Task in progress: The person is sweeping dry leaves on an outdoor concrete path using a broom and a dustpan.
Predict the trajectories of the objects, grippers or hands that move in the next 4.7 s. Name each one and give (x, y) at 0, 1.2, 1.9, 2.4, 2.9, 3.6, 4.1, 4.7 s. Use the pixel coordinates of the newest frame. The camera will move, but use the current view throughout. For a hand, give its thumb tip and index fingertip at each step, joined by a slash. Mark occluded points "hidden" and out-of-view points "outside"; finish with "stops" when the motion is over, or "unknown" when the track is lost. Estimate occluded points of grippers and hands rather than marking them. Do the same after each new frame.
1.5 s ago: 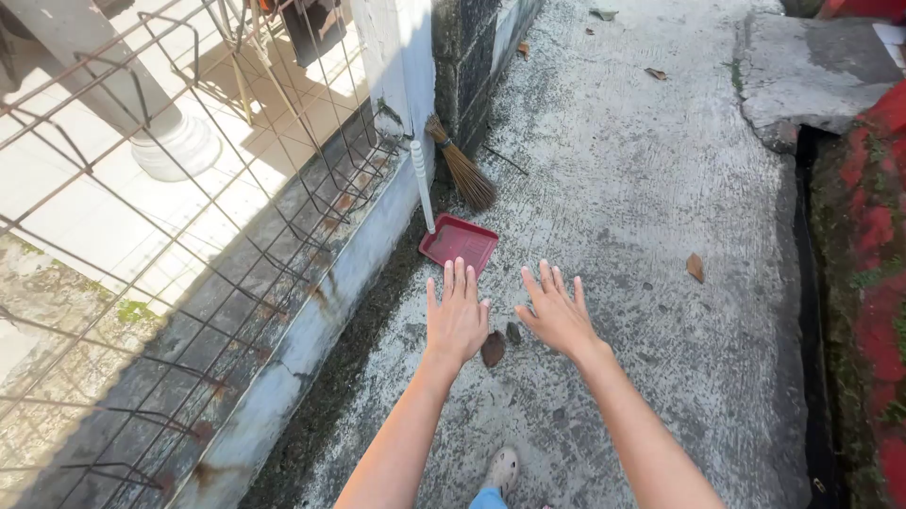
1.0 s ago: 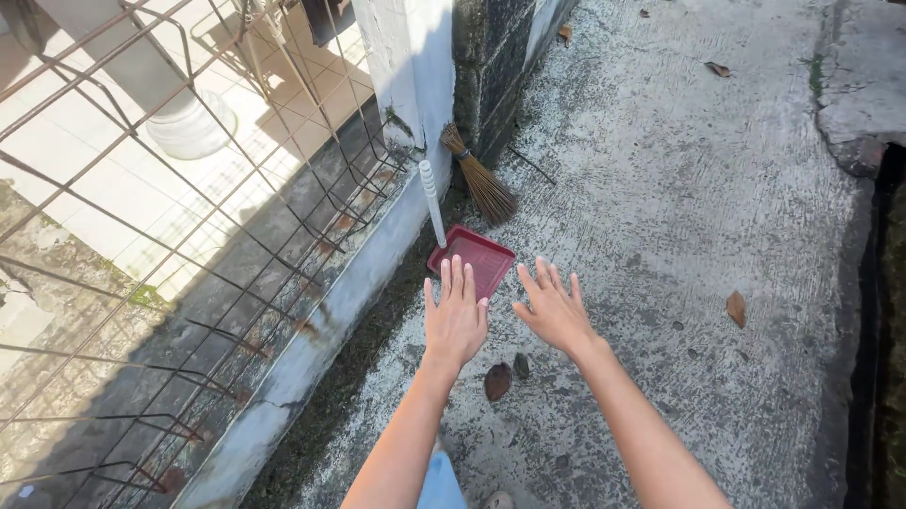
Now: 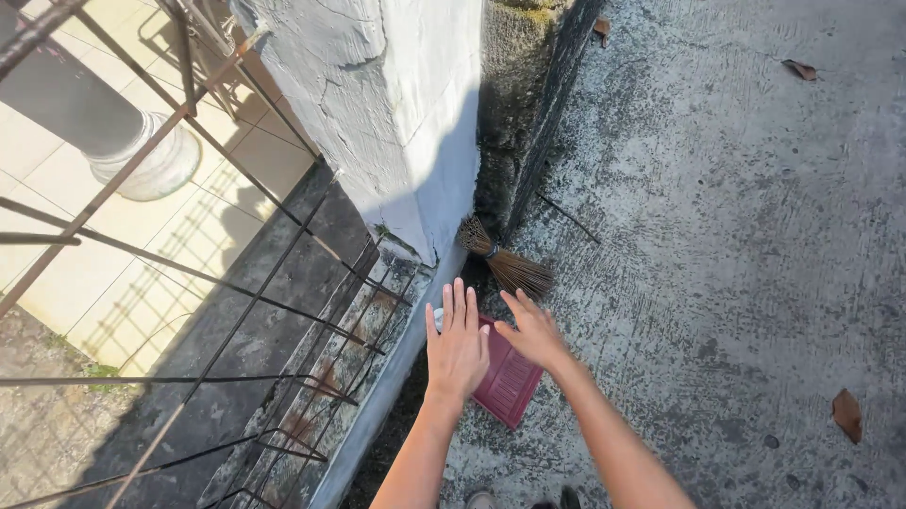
stick broom: (507, 263) (503, 262) (560, 337) (567, 414) outside outside outside outside
left hand: (486, 329)/(467, 289) (473, 292)/(459, 261) (501, 340)/(483, 304) (496, 478)/(465, 434) outside outside unknown
right hand: (496, 325)/(506, 290) (493, 243)/(497, 240) (567, 332)/(556, 336) (577, 459)/(554, 455) outside outside outside unknown

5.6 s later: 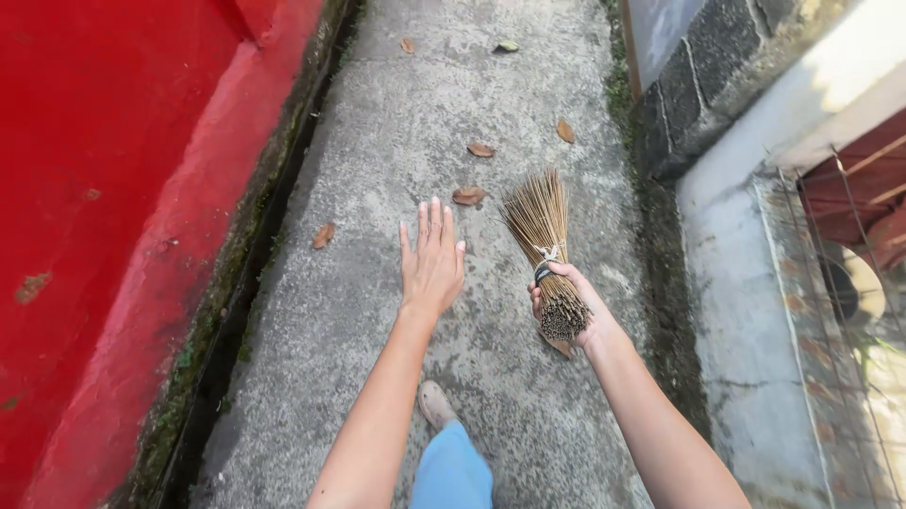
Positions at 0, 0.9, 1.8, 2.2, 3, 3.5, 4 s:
stick broom: (548, 256) (442, 39) outside outside outside outside outside
left hand: (462, 245)/(444, 207) (380, 29)/(367, 1) outside outside outside outside outside
right hand: (553, 263)/(541, 277) (445, 43)/(441, 56) outside outside outside outside/(394, 8) outside

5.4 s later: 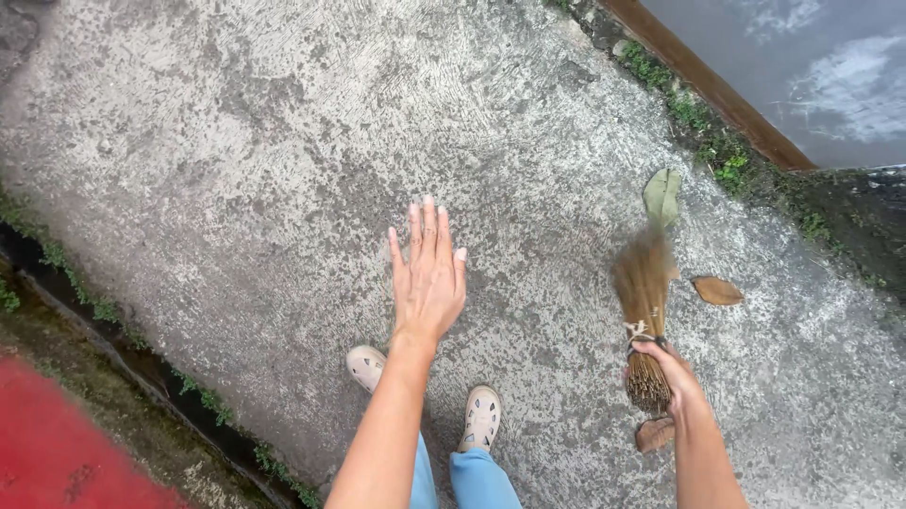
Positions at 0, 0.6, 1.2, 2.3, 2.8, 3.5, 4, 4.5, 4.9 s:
stick broom: (644, 318) (500, 254) (479, 136) outside outside outside outside outside outside
small pinkish-brown leaf: outside outside outside outside outside (570, 90) stops
left hand: (459, 250)/(438, 208) (381, 171)/(362, 127) (216, 64)/(190, 17) outside outside outside outside outside outside
right hand: (636, 344)/(638, 342) (507, 278)/(505, 281) (483, 156)/(475, 164) outside outside outside outside (445, 1)/(458, 25) outside/(455, 10)

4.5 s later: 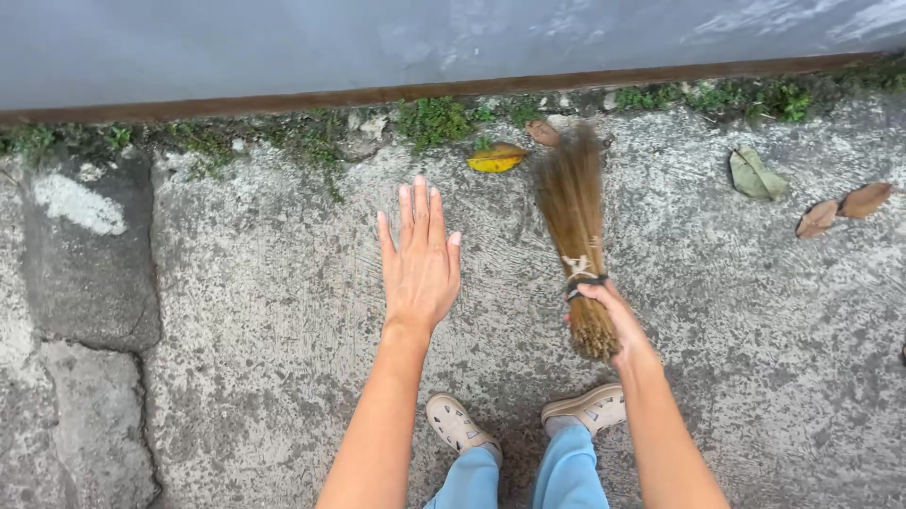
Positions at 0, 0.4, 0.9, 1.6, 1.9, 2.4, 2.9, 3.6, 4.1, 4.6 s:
stick broom: (580, 247) (535, 222) (683, 230) (814, 202) (780, 222) (870, 208) (729, 177) (823, 185) (890, 195) outside
pale green leaf: (756, 174) (756, 174) (756, 174) (756, 174) (756, 174) (756, 174) (756, 174) (756, 174) (756, 174) outside
yellow leaf: (497, 158) (563, 144) (832, 186) stops
orange-brown leaf: (865, 199) (865, 199) (865, 199) (865, 199) (865, 199) (865, 199) (865, 199) (865, 199) (865, 199) outside
left hand: (454, 235)/(430, 189) (525, 222)/(505, 176) (651, 193)/(635, 145) (775, 172)/(764, 125) (844, 167)/(842, 115) (902, 142)/(903, 88) (875, 76)/(875, 24) outside outside outside
right hand: (582, 287)/(581, 275) (549, 257)/(544, 250) (696, 272)/(687, 252) (819, 243)/(811, 228) (800, 257)/(772, 240) (885, 261)/(855, 245) (738, 212)/(716, 209) (847, 222)/(816, 219) outside/(880, 215) outside

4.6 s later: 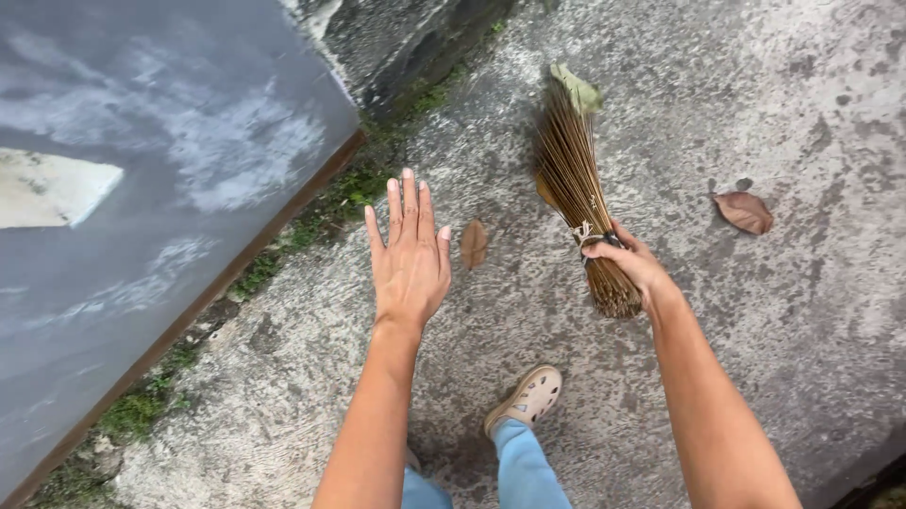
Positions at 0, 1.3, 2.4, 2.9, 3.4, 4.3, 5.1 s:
stick broom: (580, 202) (687, 211) (802, 44) (812, 34) (795, 66) (826, 40) (835, 107)
pale green leaf: (576, 88) outside stops
yellow leaf: (566, 111) (566, 111) (566, 111) (679, 27) outside stops
slim tan leaf: (474, 243) (474, 243) (474, 243) outside outside stops
orange-brown leaf: (546, 191) (815, 45) (815, 45) (815, 45) (815, 45) (829, 9) outside
broad brown leaf: (743, 211) (743, 211) (743, 211) (743, 211) (743, 211) (743, 211) (811, 106)
left hand: (443, 228)/(420, 184) (634, 144)/(617, 90) outside outside outside outside outside
right hand: (589, 251)/(606, 219) (714, 237)/(701, 212) (819, 82)/(820, 73) (816, 68)/(812, 68) (813, 90)/(794, 90) (809, 41)/(795, 76) (802, 92)/(786, 116)

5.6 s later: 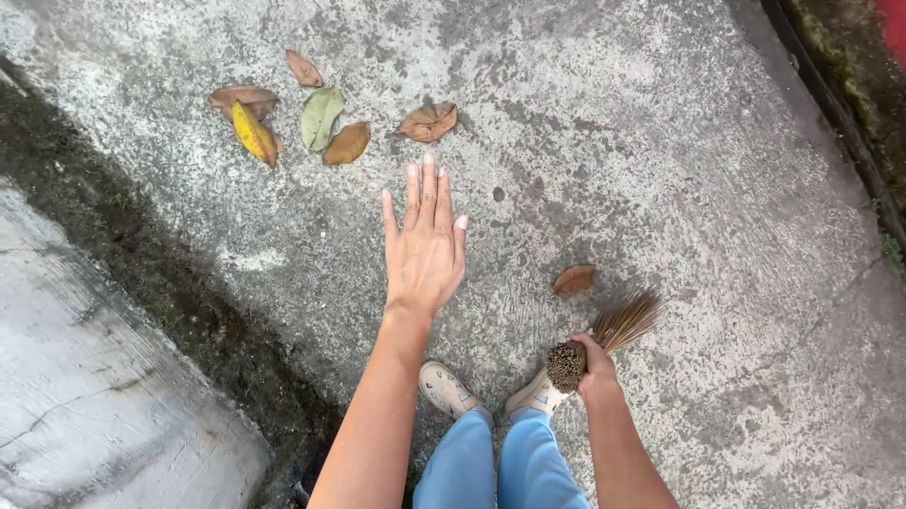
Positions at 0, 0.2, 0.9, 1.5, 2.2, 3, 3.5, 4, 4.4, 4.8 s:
stick broom: (602, 339) (547, 317) (518, 216) (389, 119) (199, 114) (227, 57) (185, 61) (132, 150) (124, 153) (270, 260)
pale green leaf: (320, 116) (320, 116) (320, 116) (320, 116) (196, 23) outside stops
yellow leaf: (253, 133) (253, 133) (253, 133) (253, 133) (188, 104) (132, 88) stops
slim tan leaf: (303, 68) (303, 68) (303, 68) (303, 68) (236, 34) (80, 74) stops
orange-brown leaf: (347, 143) (347, 143) (347, 143) (347, 143) (180, 64) (170, 72) stops
reddish-brown leaf: (575, 279) (566, 274) (118, 22) stops
broad brown leaf: (428, 123) (428, 123) (428, 123) (290, 10) outside outside outside stops
long dark brown leaf: (243, 99) (243, 99) (243, 99) (243, 99) (153, 75) (111, 70) stops
left hand: (461, 218)/(438, 171) (450, 215)/(427, 166) (329, 180)/(288, 131) (210, 88)/(158, 49) (8, 65)/outside outside outside outside outside outside
right hand: (572, 333)/(573, 335) (525, 319)/(529, 319) (488, 231)/(497, 228) (382, 158)/(395, 148) (198, 140)/(214, 150) (211, 103)/(248, 87) (177, 98)/(217, 97) (116, 171)/(142, 169) (156, 165)/(181, 171) (268, 254)/(295, 261)

